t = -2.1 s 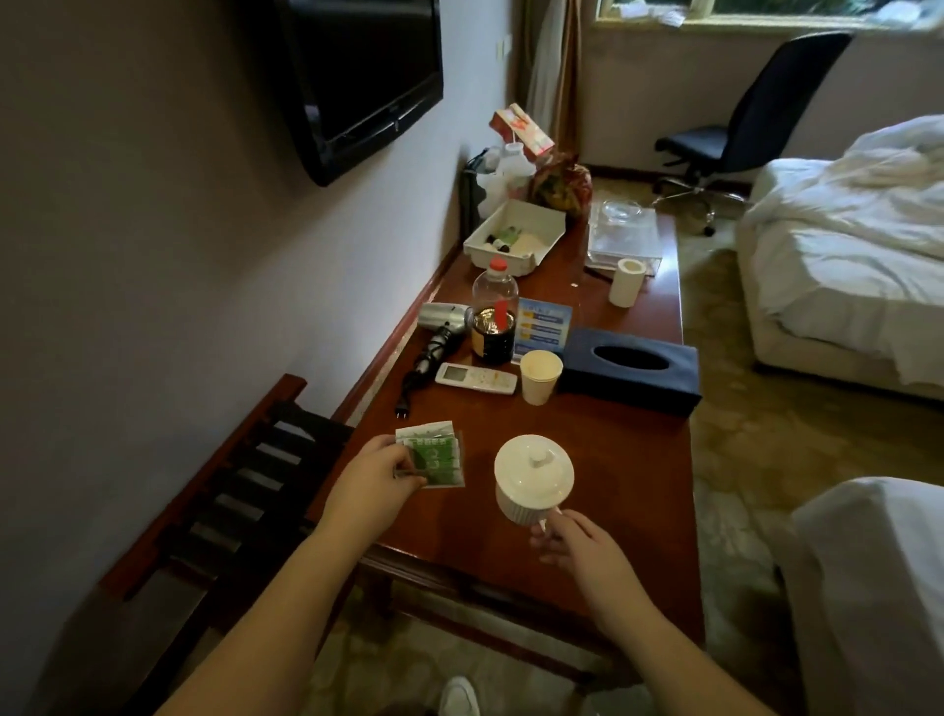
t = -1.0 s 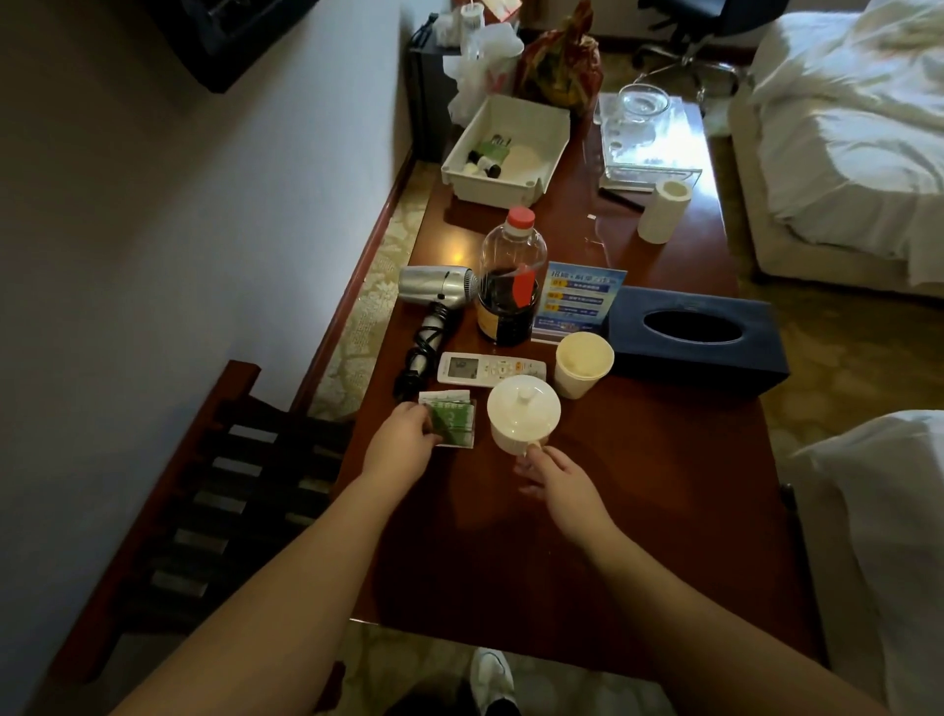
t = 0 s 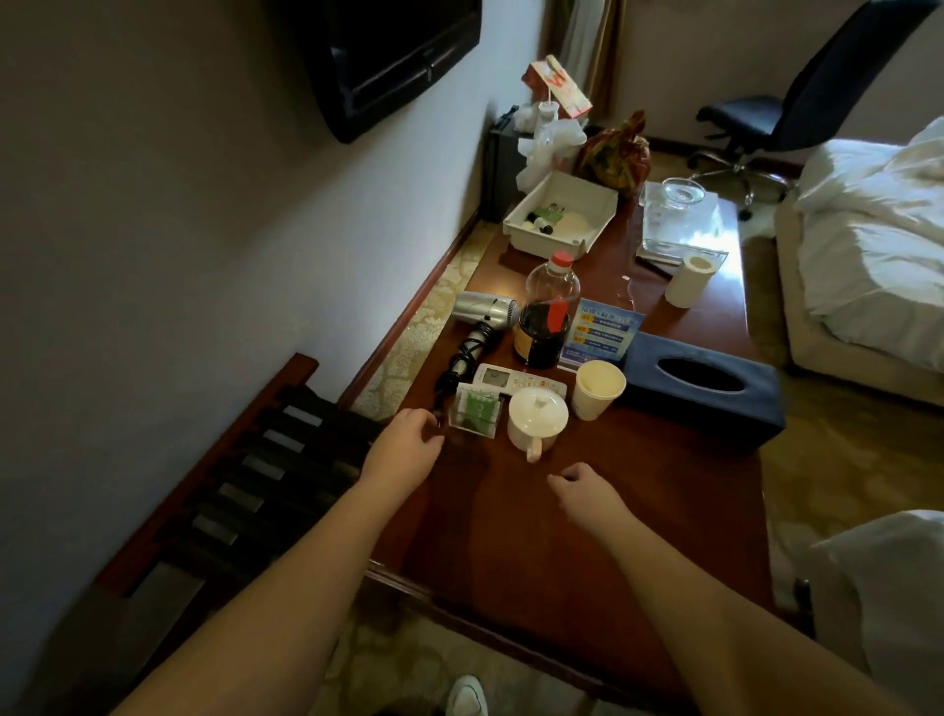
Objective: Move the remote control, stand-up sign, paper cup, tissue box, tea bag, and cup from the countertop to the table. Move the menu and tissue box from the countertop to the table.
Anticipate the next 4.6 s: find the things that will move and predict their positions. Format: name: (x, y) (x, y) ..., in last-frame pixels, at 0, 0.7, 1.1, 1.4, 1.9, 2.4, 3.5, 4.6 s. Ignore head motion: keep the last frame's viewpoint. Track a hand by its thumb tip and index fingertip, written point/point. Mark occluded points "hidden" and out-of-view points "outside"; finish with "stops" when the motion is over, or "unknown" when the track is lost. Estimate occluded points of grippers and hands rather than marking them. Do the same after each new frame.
left hand: (441, 430)/(436, 415) outside unknown
right hand: (550, 473)/(561, 472) outside outside unknown

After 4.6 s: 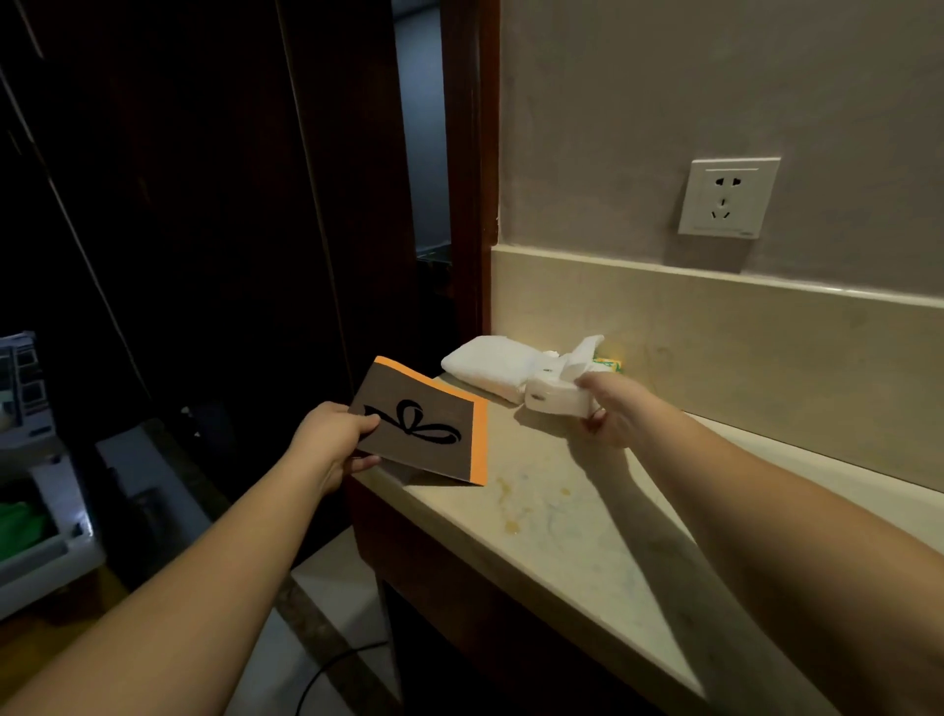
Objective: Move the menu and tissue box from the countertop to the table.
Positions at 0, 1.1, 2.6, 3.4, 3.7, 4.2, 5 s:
gray and orange menu with bow design: (419, 422) outside hidden hidden hidden hidden hidden
white soft tissue pack: (568, 385) outside hidden hidden hidden hidden hidden
left hand: (378, 415)/(368, 409) outside unknown

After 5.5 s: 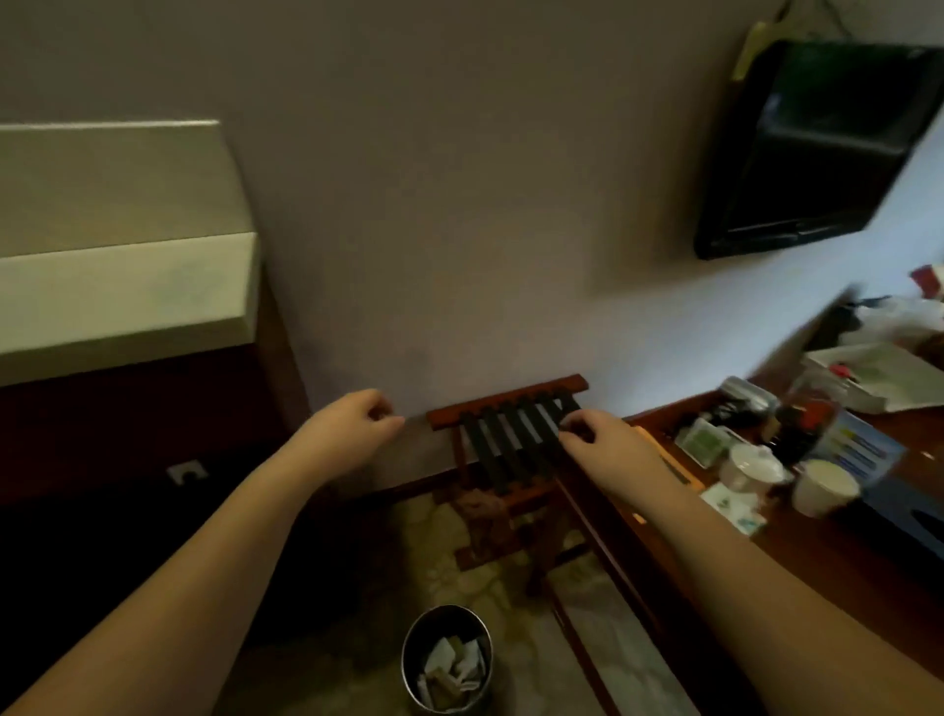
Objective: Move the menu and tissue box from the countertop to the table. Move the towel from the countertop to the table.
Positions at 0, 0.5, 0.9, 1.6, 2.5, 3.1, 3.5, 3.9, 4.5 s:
left hand: (404, 415)/(393, 417) outside outside outside outside outside outside outside outside/(12, 426)
right hand: (557, 426)/(557, 416) (162, 448)/(174, 435) outside outside outside outside outside outside (57, 419)/(75, 436)

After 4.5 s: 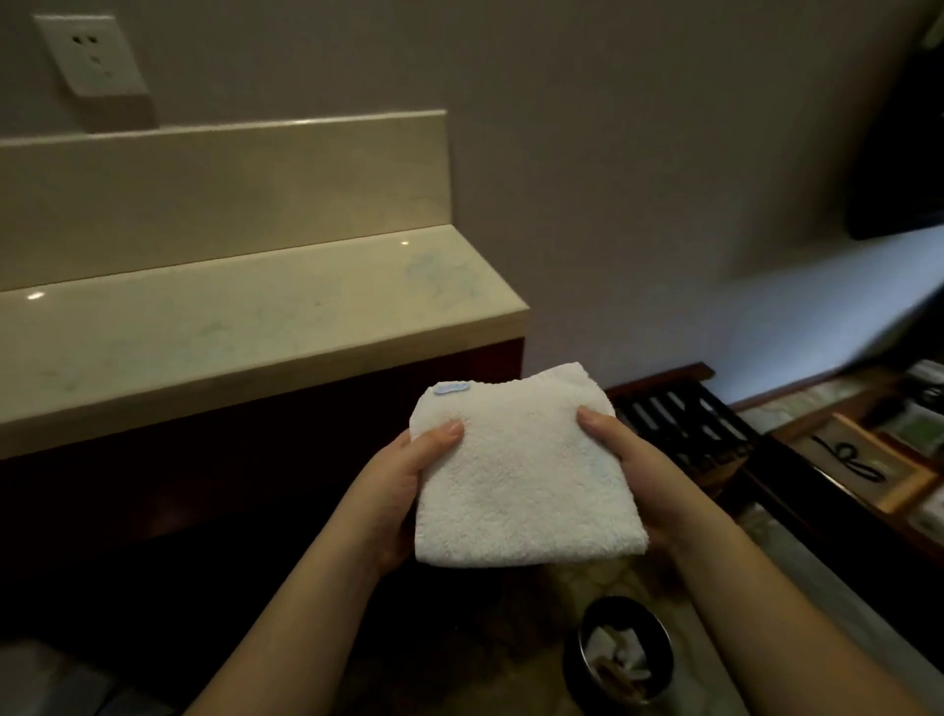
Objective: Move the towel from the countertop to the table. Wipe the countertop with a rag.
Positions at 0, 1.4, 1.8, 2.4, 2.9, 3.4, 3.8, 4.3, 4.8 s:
folded white towel: (524, 472) outside outside outside outside outside outside stops
left hand: (464, 429)/(471, 420) outside outside outside outside outside outside (795, 557)/(793, 556) (674, 496)/(671, 502)
right hand: (579, 413)/(545, 430) outside outside outside outside outside outside (874, 576)/(862, 570) (744, 531)/(737, 534)

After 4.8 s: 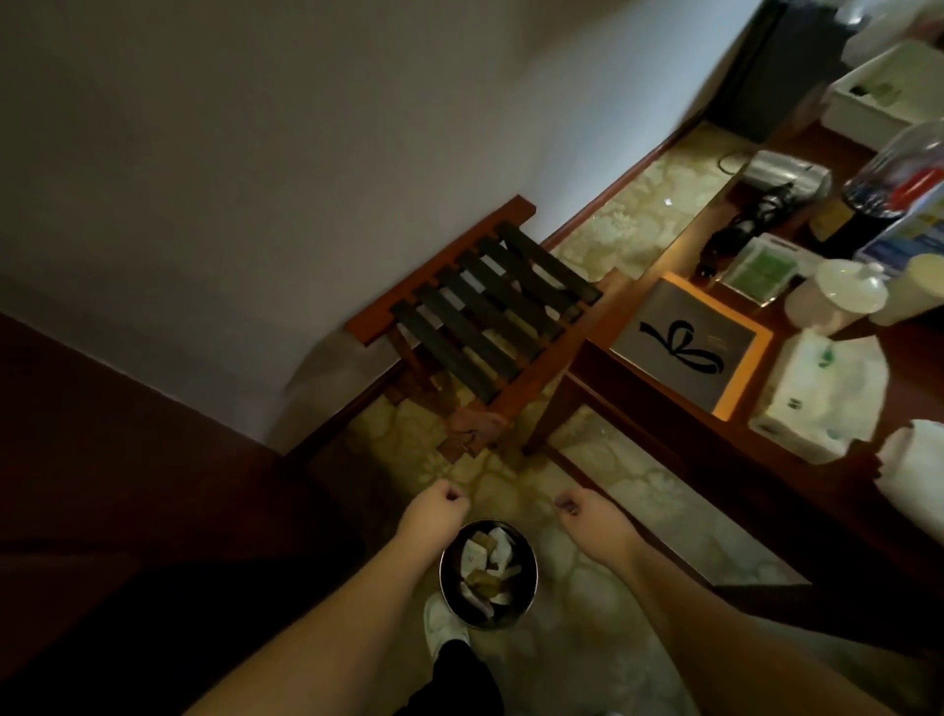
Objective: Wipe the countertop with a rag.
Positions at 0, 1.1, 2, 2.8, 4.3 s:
brown rag: (475, 430) (468, 442) (504, 642) hidden hidden
left hand: (465, 497)/(465, 503) (457, 448)/(461, 456) (452, 644)/(459, 573) unknown
right hand: (558, 507)/(553, 502) (469, 441)/(472, 440) (529, 698)/(485, 639) unknown

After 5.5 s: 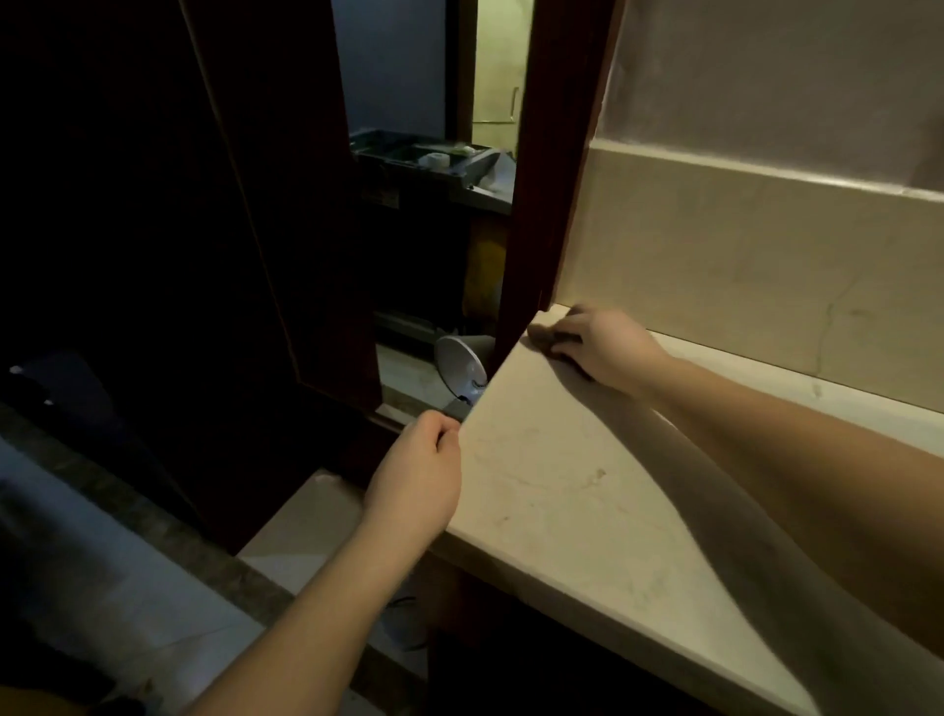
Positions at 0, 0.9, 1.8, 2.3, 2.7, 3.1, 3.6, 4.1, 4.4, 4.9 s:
brown rag: (552, 338) (566, 328) (549, 317) (523, 333) (505, 356) (485, 386) (445, 439) (453, 496) (461, 497) (522, 429)
left hand: (452, 422)/(463, 432) (452, 421)/(463, 430) (455, 421)/(463, 423) (451, 424)/(459, 422) (441, 432)/(448, 415) (429, 463)/(438, 446) (421, 482)/(436, 450) (424, 444)/(443, 448) (451, 451)/(443, 456) (452, 448)/(451, 447)
right hand: (554, 341)/(547, 333) (566, 325)/(571, 327) (545, 316)/(544, 315) (516, 332)/(515, 332) (498, 358)/(488, 353) (478, 384)/(473, 380) (439, 442)/(438, 433) (453, 494)/(438, 477) (464, 494)/(444, 479) (521, 424)/(507, 412)

